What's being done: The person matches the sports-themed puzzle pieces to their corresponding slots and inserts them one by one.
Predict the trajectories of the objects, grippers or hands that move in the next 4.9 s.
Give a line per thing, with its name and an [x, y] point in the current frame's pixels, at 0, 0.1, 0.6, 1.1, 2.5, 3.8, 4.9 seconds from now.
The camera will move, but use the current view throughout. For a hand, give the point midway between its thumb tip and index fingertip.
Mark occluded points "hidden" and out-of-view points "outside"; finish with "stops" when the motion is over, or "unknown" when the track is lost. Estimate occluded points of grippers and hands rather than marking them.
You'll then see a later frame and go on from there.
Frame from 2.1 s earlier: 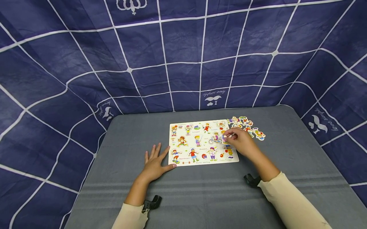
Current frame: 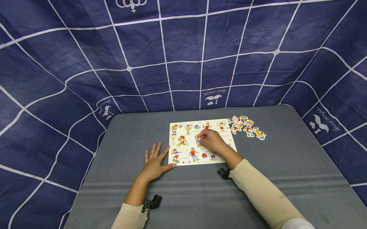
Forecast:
right hand: [197, 141] [197, 141] [196, 141] [196, 142] [204, 132] [225, 129] [236, 128]

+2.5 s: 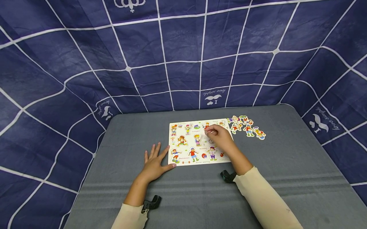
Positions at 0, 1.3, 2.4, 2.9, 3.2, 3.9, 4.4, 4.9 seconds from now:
right hand: [204, 132] [224, 129] [235, 127] [236, 128] [237, 128] [238, 128] [238, 126] [232, 124]

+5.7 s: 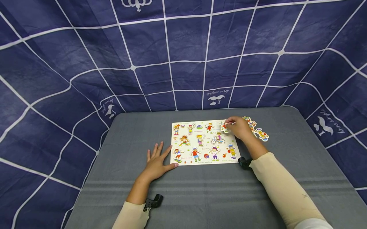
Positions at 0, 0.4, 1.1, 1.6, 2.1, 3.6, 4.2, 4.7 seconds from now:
running athlete puzzle piece in red: [225, 127] [220, 128] [213, 127] [210, 128] stops
right hand: [225, 124] [220, 125] [213, 126] [210, 127] [209, 127] [214, 121] [222, 125] [232, 127]

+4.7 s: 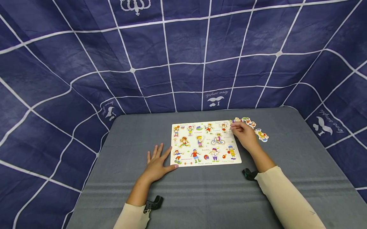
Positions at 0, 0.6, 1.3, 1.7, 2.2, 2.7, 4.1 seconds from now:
skater puzzle piece in red and blue: [251, 132] [251, 132] [251, 132] [251, 132] [251, 132] [250, 131] [238, 134]
right hand: [231, 128] [242, 128] [252, 131] [252, 133] [252, 134] [252, 133] [239, 136]

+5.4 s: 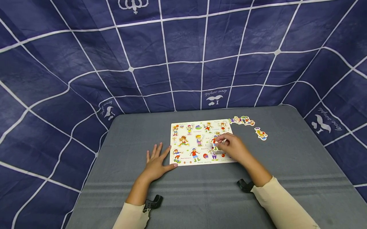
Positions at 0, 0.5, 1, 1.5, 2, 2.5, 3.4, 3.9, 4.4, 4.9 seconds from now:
skater puzzle piece in red and blue: [216, 142] [209, 146] [203, 149] [197, 153] [195, 154] stops
right hand: [215, 145] [208, 147] [201, 151] [196, 155] [194, 156] [193, 156] [197, 146] [203, 137] [213, 129] [223, 127]

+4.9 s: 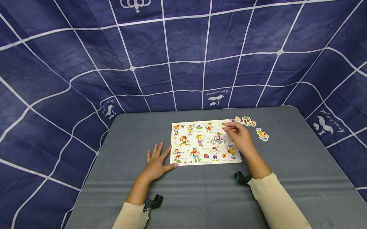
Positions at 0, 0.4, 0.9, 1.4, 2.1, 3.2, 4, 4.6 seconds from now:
basketball player puzzle piece in yellow: [262, 134] [262, 134] [262, 134] [262, 134] [262, 134] [262, 135] [261, 132] [255, 131]
right hand: [225, 128] [234, 128] [248, 128] [259, 130] [263, 133] [264, 135] [263, 131] [258, 131]

